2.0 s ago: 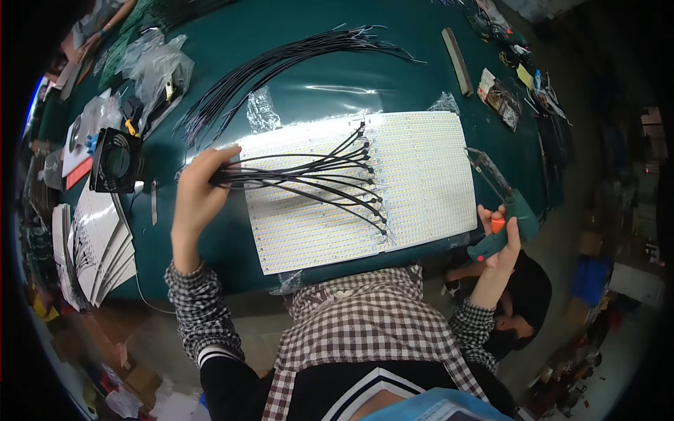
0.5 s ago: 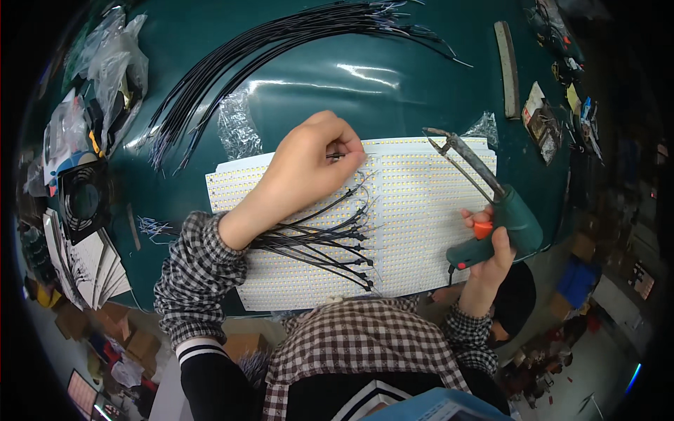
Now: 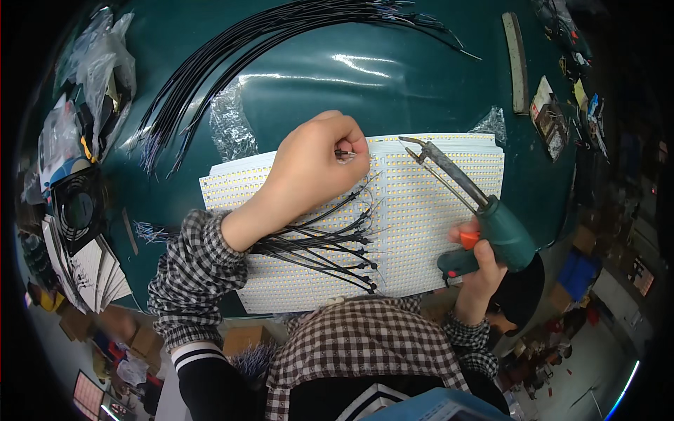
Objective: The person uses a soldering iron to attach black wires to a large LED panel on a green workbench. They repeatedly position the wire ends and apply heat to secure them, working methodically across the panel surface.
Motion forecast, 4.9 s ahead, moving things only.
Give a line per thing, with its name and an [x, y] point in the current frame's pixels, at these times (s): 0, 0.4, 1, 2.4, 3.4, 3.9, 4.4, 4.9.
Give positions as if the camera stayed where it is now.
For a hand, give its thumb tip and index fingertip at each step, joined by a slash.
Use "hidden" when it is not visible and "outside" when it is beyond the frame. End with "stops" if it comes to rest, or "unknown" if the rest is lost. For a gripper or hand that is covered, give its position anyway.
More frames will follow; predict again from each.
green soldering gun: [497, 221] [482, 230] [474, 233] [485, 232] [495, 204] [485, 202] [499, 218] [504, 217]
bunch of black wires with grommets: [290, 245] [293, 248] [296, 250] [304, 252] [268, 200] [294, 223] [301, 253] [301, 260]
left hand: [358, 156]/[354, 153] [359, 154]/[354, 152] [360, 157]/[352, 154] [362, 162]/[352, 157] [287, 145]/[289, 117] [298, 173]/[301, 140] [346, 193]/[340, 181] [364, 177]/[360, 170]
right hand: [480, 244]/[480, 210] [456, 253]/[458, 237] [446, 256]/[454, 238] [465, 253]/[464, 224] [485, 216]/[479, 195] [473, 212]/[465, 201] [485, 231]/[477, 209] [493, 234]/[479, 212]

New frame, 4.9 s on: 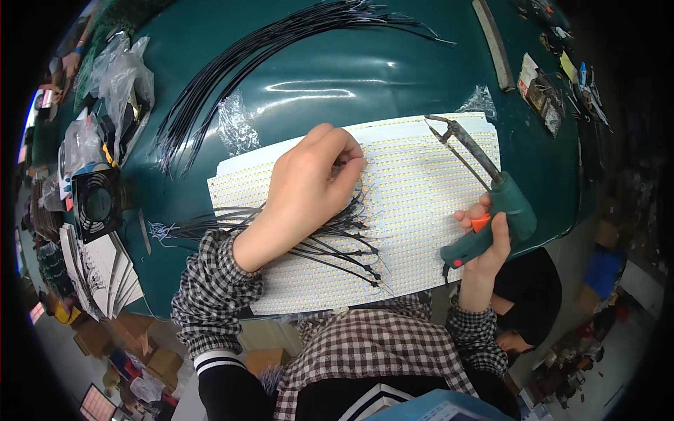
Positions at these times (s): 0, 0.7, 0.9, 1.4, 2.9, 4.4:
green soldering gun: [509, 196] [510, 200] [506, 211] [510, 204] [499, 223] [478, 232]
bunch of black wires with grommets: [299, 246] [303, 248] [304, 250] [260, 217] stops
right hand: [500, 214]/[483, 195] [502, 221]/[484, 200] [496, 231]/[486, 203] [505, 228]/[486, 207] [484, 247]/[477, 216] [451, 255]/[454, 238]

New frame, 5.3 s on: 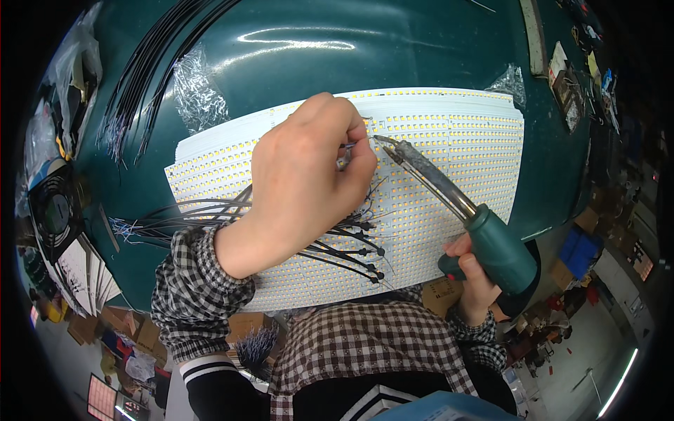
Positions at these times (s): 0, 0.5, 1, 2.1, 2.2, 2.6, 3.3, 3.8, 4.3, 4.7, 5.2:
green soldering gun: [490, 230] [497, 232] [511, 229] [521, 223] [521, 222] [515, 223] [493, 239] [484, 235] [482, 234] [489, 236] [496, 236]
bunch of black wires with grommets: [240, 210] [240, 211] [237, 213] [229, 222] [227, 218] [236, 215] stops
left hand: [351, 142]/[349, 139] [352, 142]/[351, 139] [352, 141]/[349, 133] [355, 154]/[350, 146] [352, 153]/[347, 145] [357, 155]/[351, 154] [359, 155]/[353, 153] [357, 154]/[351, 152] [360, 155]/[351, 154] [353, 154]/[349, 152] [354, 153]/[349, 150]
right hand: [456, 258]/[461, 229] [465, 262]/[468, 222] [490, 256]/[481, 221] [511, 245]/[494, 213] [508, 244]/[493, 214] [500, 247]/[489, 215] [464, 263]/[464, 239] [454, 260]/[458, 238] [447, 260]/[460, 233] [462, 260]/[461, 238] [468, 261]/[465, 235]

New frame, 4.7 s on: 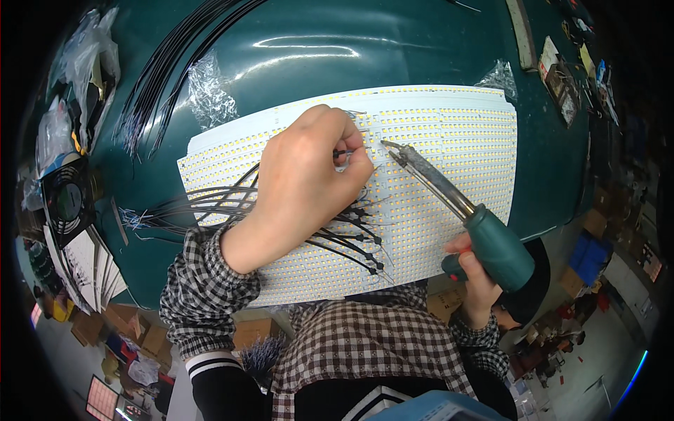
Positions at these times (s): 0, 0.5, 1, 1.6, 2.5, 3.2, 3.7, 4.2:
green soldering gun: [489, 229] [496, 230] [483, 228] [480, 227] [480, 228] [487, 230] [501, 227] [506, 228]
bunch of black wires with grommets: [245, 201] [243, 202] [245, 203] [246, 201] [246, 201] [246, 200] [242, 203] [222, 208]
left hand: [351, 151]/[346, 148] [351, 149]/[346, 146] [356, 151]/[349, 147] [353, 151]/[349, 145] [355, 150]/[351, 147] [350, 149]/[347, 145] [345, 181]/[357, 154] [332, 183]/[340, 165]
right hand: [462, 254]/[461, 234] [467, 255]/[464, 231] [454, 254]/[455, 237] [452, 254]/[457, 227] [451, 255]/[457, 227] [457, 255]/[465, 223] [480, 253]/[471, 225] [487, 253]/[481, 217]

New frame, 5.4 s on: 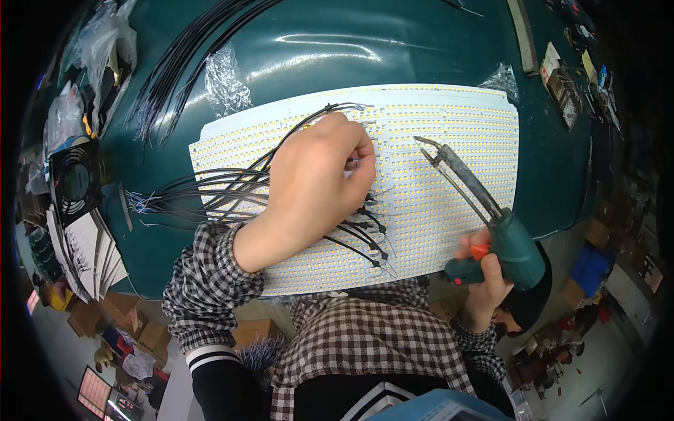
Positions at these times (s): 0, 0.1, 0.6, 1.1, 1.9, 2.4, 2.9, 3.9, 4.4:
green soldering gun: [512, 234] [508, 237] [486, 242] [482, 242] [495, 244] [497, 237] [499, 237] stops
bunch of black wires with grommets: [253, 188] [254, 190] [256, 189] [258, 190] [260, 193] [244, 207] [251, 197] [249, 191] [248, 188]
left hand: [359, 156]/[359, 153] [360, 155]/[358, 153] [360, 158]/[359, 157] [363, 161]/[360, 158] [367, 164]/[364, 162] [343, 201]/[336, 193] [348, 183]/[348, 179] [347, 166]/[343, 161] [351, 158]/[345, 152]
right hand: [488, 256]/[480, 228] [483, 260]/[477, 233] [445, 266]/[464, 237] [442, 267]/[454, 248] [467, 264]/[464, 251] [469, 258]/[467, 243] [472, 258]/[473, 234] [475, 253]/[474, 240] [476, 256]/[472, 229]

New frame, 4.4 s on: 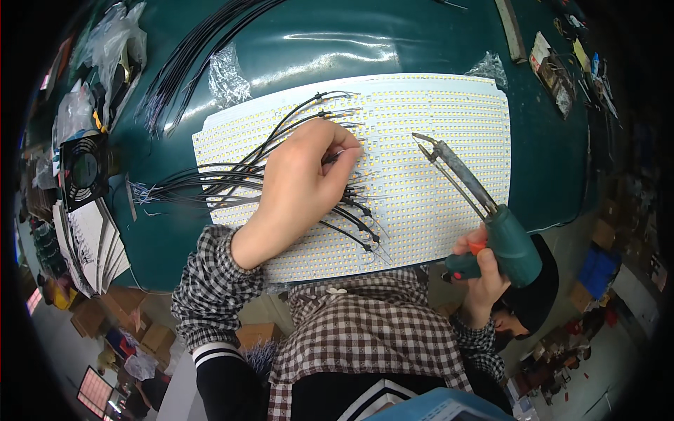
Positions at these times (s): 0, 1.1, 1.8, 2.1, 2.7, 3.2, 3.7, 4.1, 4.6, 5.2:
green soldering gun: [508, 229] [491, 241] [475, 238] [474, 241] [487, 217] [488, 208] [484, 213] [508, 223] [522, 225] [524, 238]
bunch of black wires with grommets: [251, 180] [263, 182] [263, 180] [265, 182] [287, 195] [303, 183] [303, 177] [251, 195] [256, 191] [260, 193]
left hand: [352, 152]/[347, 146] [366, 160]/[362, 156] [364, 160]/[362, 155] [365, 161]/[361, 156] [361, 162]/[359, 151] [315, 165]/[308, 162] [319, 199]/[314, 185] [363, 193]/[360, 175] [361, 185]/[360, 174] [368, 181]/[366, 179]
right hand: [480, 252]/[477, 226] [455, 264]/[465, 241] [437, 260]/[450, 244] [441, 262]/[451, 244] [478, 226]/[462, 210] [476, 221]/[470, 208] [472, 220]/[456, 203] [496, 237]/[480, 215] [511, 246]/[494, 220] [513, 263]/[496, 232]

